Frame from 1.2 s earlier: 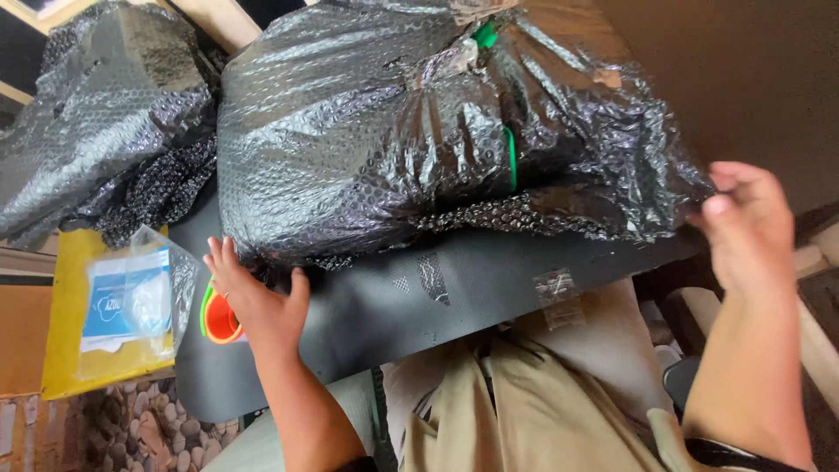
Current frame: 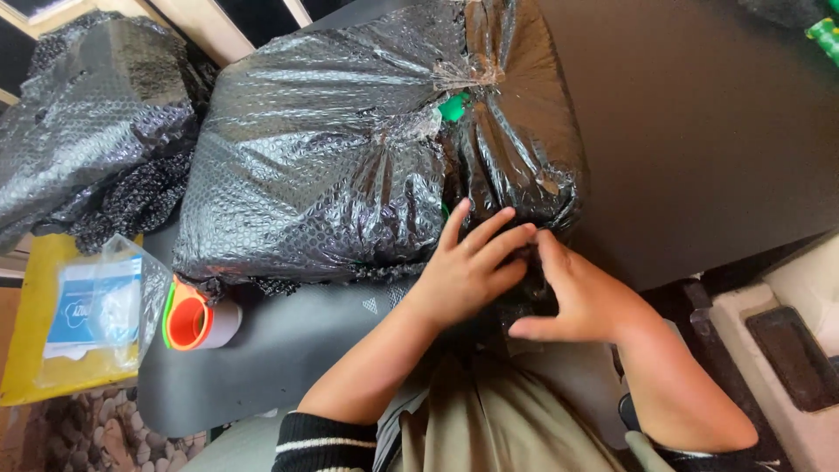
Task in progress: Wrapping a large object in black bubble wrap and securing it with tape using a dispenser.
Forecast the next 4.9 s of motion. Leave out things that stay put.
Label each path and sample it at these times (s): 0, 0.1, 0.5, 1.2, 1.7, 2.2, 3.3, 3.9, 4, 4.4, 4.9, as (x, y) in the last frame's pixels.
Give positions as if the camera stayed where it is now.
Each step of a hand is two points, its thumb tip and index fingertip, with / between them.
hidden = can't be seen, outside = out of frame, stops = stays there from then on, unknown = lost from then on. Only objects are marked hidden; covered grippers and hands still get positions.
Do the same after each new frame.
strip of clear tape: (524, 344) (524, 344) (524, 344) (524, 344) (524, 344) (517, 311) (518, 236) (524, 221) (520, 217) (520, 221) (517, 215)
left hand: (524, 263)/(521, 267) (523, 252)/(520, 253) (519, 237)/(523, 233) (511, 230)/(518, 229) (505, 226)/(518, 220) (503, 215)/(519, 214) (503, 215)/(509, 213) (501, 217)/(509, 210) (502, 216)/(508, 209) (500, 218)/(506, 212) (506, 211)/(521, 198)
right hand: (516, 321)/(516, 251) (524, 303)/(522, 243) (549, 246)/(544, 244) (548, 212)/(569, 208) (564, 320)/(553, 308) (542, 321)/(539, 323) (550, 255)/(542, 258) (541, 244)/(532, 246) (537, 236)/(530, 238) (532, 240)/(532, 244) (524, 230)/(526, 230)

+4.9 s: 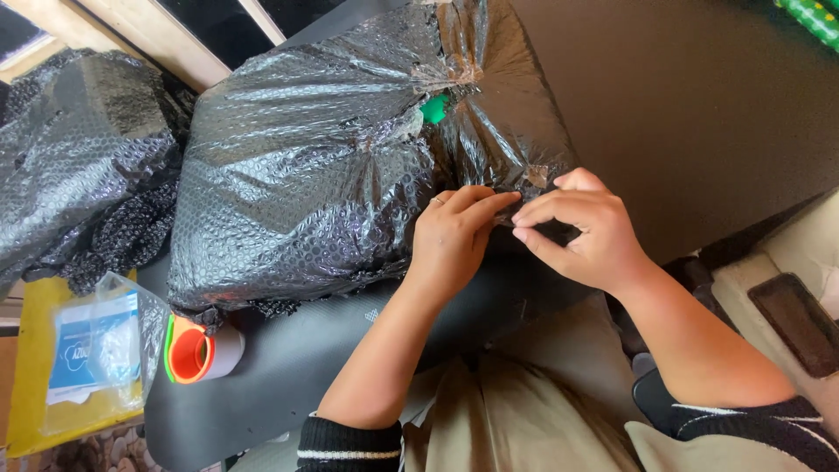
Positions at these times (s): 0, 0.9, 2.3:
left hand: (498, 210)/(512, 195) (486, 216)/(511, 199) (420, 282)/(393, 225)
right hand: (518, 227)/(521, 226) (506, 256)/(509, 238) (440, 250)/(430, 181)

